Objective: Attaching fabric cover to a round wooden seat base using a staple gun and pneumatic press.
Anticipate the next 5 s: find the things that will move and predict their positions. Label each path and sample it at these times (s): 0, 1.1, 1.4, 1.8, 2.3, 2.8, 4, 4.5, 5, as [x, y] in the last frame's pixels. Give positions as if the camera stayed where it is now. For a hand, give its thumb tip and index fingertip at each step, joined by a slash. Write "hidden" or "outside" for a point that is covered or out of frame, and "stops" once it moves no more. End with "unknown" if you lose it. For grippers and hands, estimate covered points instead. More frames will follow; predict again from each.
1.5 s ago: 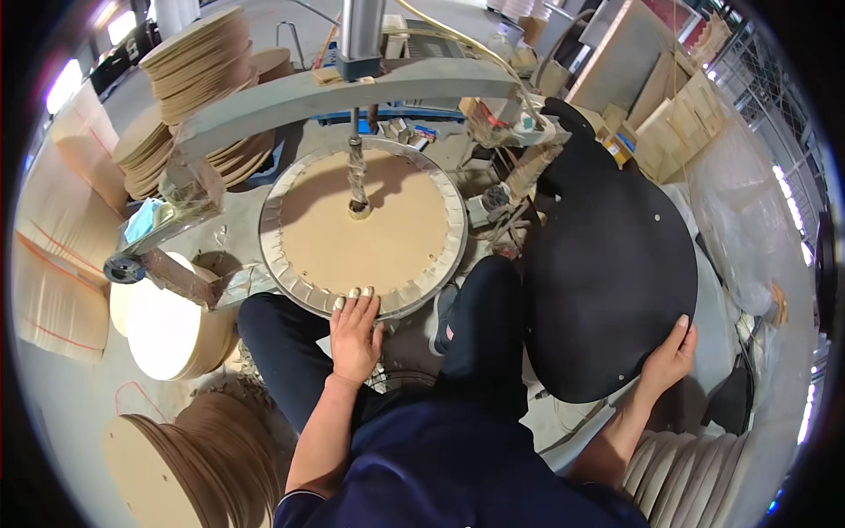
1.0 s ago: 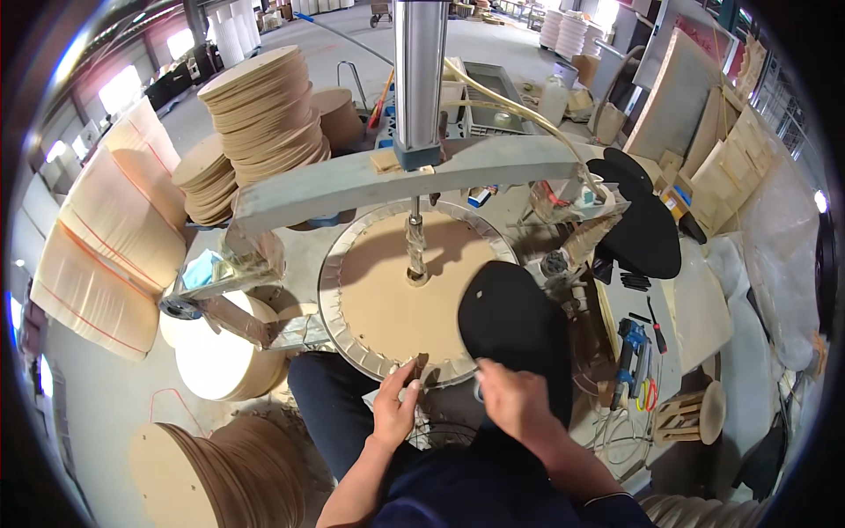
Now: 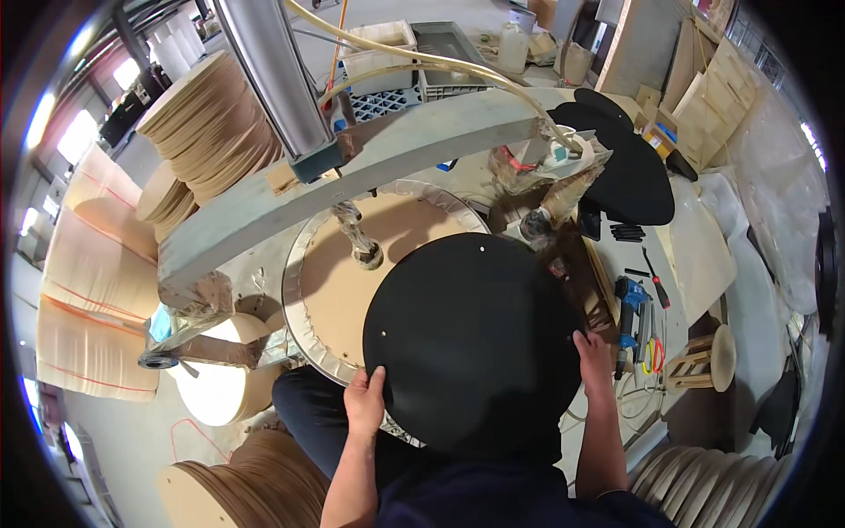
round black fabric cover: [473, 343] [427, 321] [396, 291] [389, 289] [390, 285] [388, 285] [396, 296] [389, 286] [388, 284]
left hand: [382, 368]/[387, 368] [338, 364]/[344, 359] [303, 333]/[307, 332] [297, 324]/[294, 331] [287, 317]/[283, 321] [280, 316]/[281, 324] [302, 312]/[298, 319] [295, 308]/[285, 309] [289, 313]/[281, 311]
right hand: [577, 333]/[581, 332] [541, 292]/[540, 298] [502, 258]/[504, 266] [484, 261]/[494, 272] [481, 256]/[488, 262] [482, 257]/[491, 263] [500, 253]/[510, 256] [495, 250]/[508, 246] [487, 252]/[497, 250]

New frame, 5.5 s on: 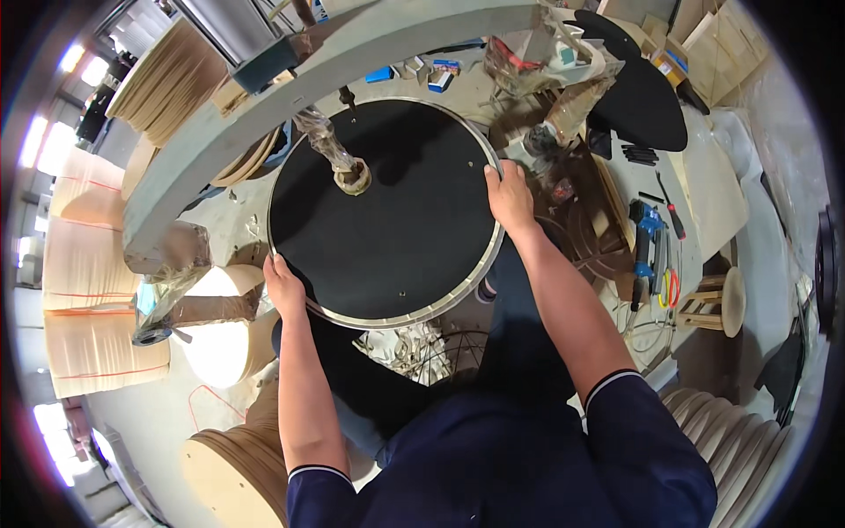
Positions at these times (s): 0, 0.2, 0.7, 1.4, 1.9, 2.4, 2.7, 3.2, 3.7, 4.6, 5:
blue pneumatic staple gun: [647, 235] [647, 235] [647, 235] [647, 233] [651, 240] [498, 295] [493, 295] [556, 281] [568, 291] [543, 294] [541, 298]
left hand: [274, 256]/[268, 256] [303, 269]/[291, 256] [406, 326]/[410, 297] [418, 322]/[425, 297] [439, 319]/[450, 289] [446, 320]/[462, 284] [453, 319]/[465, 289] [467, 313]/[480, 271] [490, 298]/[481, 260] [422, 319]/[399, 291] [380, 331]/[379, 302]
right hand: [487, 168]/[498, 167] [488, 167]/[499, 167] [489, 164]/[501, 164] [632, 246]/[657, 235] [639, 238]/[641, 246] [493, 317]/[507, 319] [487, 318]/[500, 319] [544, 300]/[542, 293] [556, 304]/[553, 301] [533, 312]/[533, 303] [530, 320]/[534, 313]

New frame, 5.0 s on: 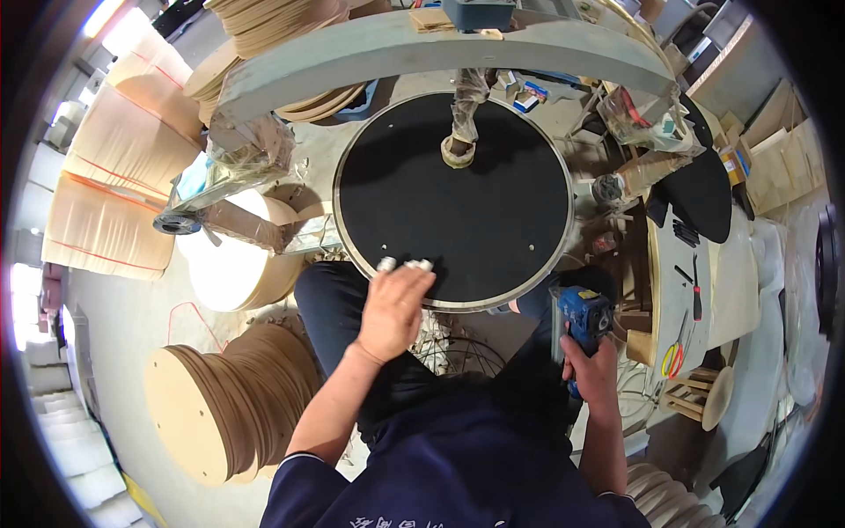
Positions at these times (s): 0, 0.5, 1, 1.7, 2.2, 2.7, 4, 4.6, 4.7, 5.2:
blue pneumatic staple gun: [580, 322] [577, 325] [579, 327] [574, 328] [558, 329] [521, 319] [562, 332] [547, 337] [545, 337] [533, 333]
left hand: [419, 304]/[432, 276] [424, 306]/[429, 289] [451, 304]/[450, 280] [464, 310]/[476, 292] [468, 308]/[480, 295] [466, 323]/[483, 302] [440, 281]/[435, 256] [460, 298]/[468, 283] [461, 298]/[471, 286] [464, 306]/[476, 294]
right hand: [562, 340]/[566, 335] [557, 344]/[562, 343] [562, 344]/[563, 339] [559, 347]/[560, 341] [542, 349]/[547, 356] [508, 340]/[516, 339] [547, 352]/[550, 357] [532, 361]/[540, 362] [530, 361]/[538, 360] [519, 354]/[527, 364]

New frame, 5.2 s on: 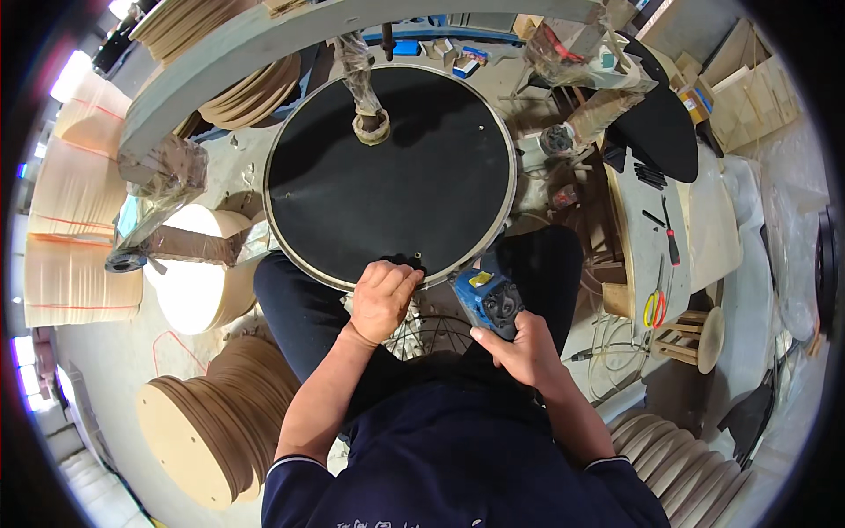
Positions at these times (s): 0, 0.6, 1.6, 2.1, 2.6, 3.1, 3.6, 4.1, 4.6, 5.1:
blue pneumatic staple gun: [487, 305] [467, 292] [547, 293] [528, 301] [520, 301] [509, 299] [507, 294] [474, 287] [477, 286] [506, 291]
left hand: [413, 286]/[422, 273] [416, 296]/[425, 279] [484, 267]/[489, 239] [308, 262]/[311, 237] [378, 281]/[380, 270] [426, 276]/[426, 268] [419, 282]/[426, 267] [421, 291]/[428, 273] [433, 292]/[438, 276] [370, 284]/[377, 264]
right hand: [475, 330]/[487, 339] [456, 316]/[467, 314] [536, 311]/[535, 304] [514, 321]/[515, 313] [506, 326]/[508, 315] [496, 325]/[502, 329] [494, 321]/[500, 328] [462, 316]/[474, 316] [469, 312]/[480, 315] [491, 314]/[500, 318]

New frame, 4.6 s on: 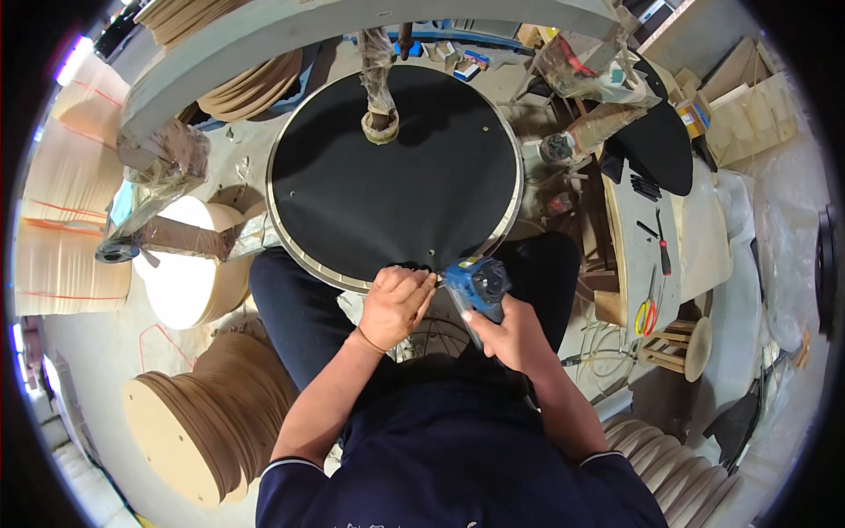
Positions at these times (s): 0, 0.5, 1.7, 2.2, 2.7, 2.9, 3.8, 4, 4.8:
blue pneumatic staple gun: [477, 290] [505, 295] [516, 285] [502, 278] [492, 281] [493, 280] [497, 278] [505, 274] [493, 276]
left hand: [431, 295]/[437, 279] [368, 284]/[376, 264] [367, 303]/[375, 278] [370, 303]/[380, 280] [387, 305]/[396, 280] [397, 305]/[405, 279] [433, 312]/[446, 277] [397, 301]/[399, 270] [400, 311]/[412, 292]
right hand: [468, 315]/[478, 318] [490, 319]/[498, 322] [502, 307]/[506, 310] [490, 296]/[499, 301] [482, 302]/[494, 307] [480, 302]/[493, 306] [485, 296]/[494, 300] [492, 289]/[502, 294] [480, 299]/[493, 302]

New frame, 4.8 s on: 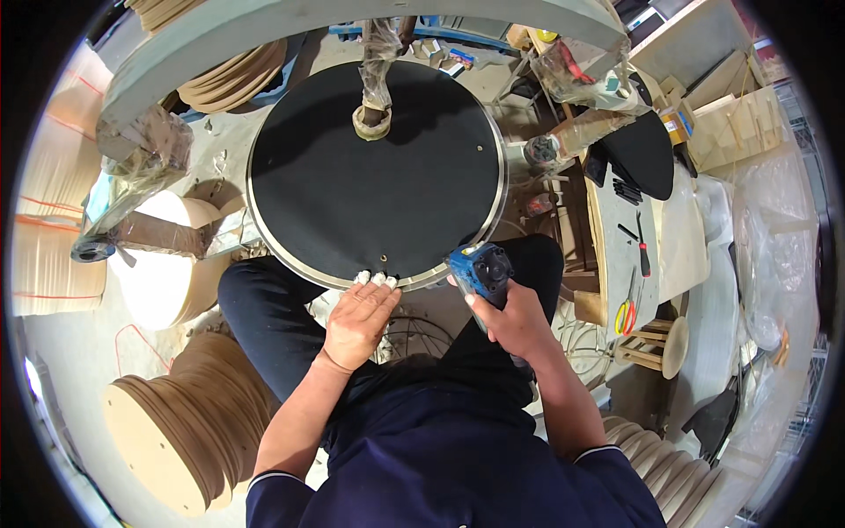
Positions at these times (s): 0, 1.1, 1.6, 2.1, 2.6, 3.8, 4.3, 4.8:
blue pneumatic staple gun: [479, 277] [489, 281] [489, 291] [488, 293] [508, 277] [470, 283] [468, 284] [473, 280]
left hand: [385, 312]/[397, 293] [353, 288]/[365, 263] [362, 285]/[365, 266] [363, 291]/[370, 275] [359, 307]/[369, 280] [398, 304]/[409, 277] [419, 308]/[429, 274] [413, 286]/[418, 266]
right hand: [468, 300]/[479, 303] [478, 302]/[488, 308] [474, 314]/[487, 322] [474, 316]/[485, 323] [494, 293]/[497, 298] [463, 304]/[475, 312] [461, 305]/[473, 310] [466, 301]/[476, 304]

